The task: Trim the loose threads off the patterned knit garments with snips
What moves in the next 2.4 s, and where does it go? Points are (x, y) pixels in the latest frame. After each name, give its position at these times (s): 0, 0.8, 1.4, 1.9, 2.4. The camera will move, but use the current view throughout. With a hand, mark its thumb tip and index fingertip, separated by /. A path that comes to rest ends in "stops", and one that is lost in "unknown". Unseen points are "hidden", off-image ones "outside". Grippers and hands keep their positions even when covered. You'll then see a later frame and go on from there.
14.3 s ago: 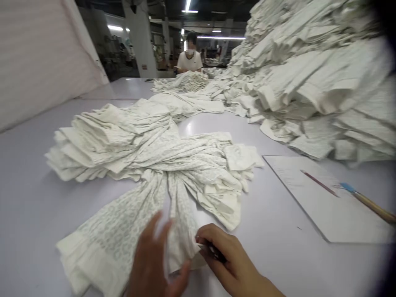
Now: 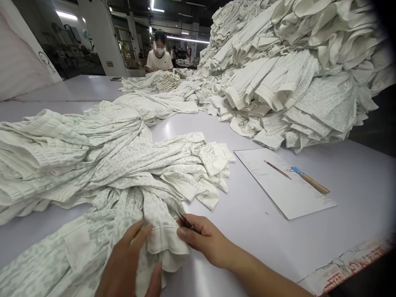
black thread snips: (186, 223) (192, 233) (173, 236) (181, 224) (193, 230)
left hand: (151, 255)/(147, 227) (156, 233)/(158, 232) (155, 233)/(163, 234) (145, 239)/(150, 236) (152, 252)/(153, 231)
right hand: (178, 229)/(183, 237) (178, 240)/(179, 239) (165, 244)/(171, 244) (177, 228)/(183, 237) (185, 239)/(185, 236)

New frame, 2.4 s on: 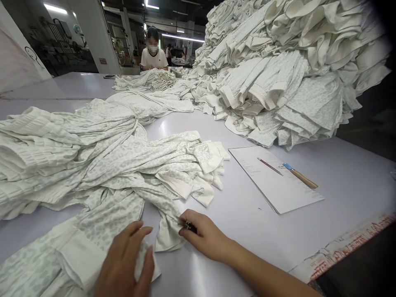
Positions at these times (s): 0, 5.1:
black thread snips: (189, 226) (199, 234)
right hand: (181, 235)/(181, 232) (197, 236)/(195, 234)

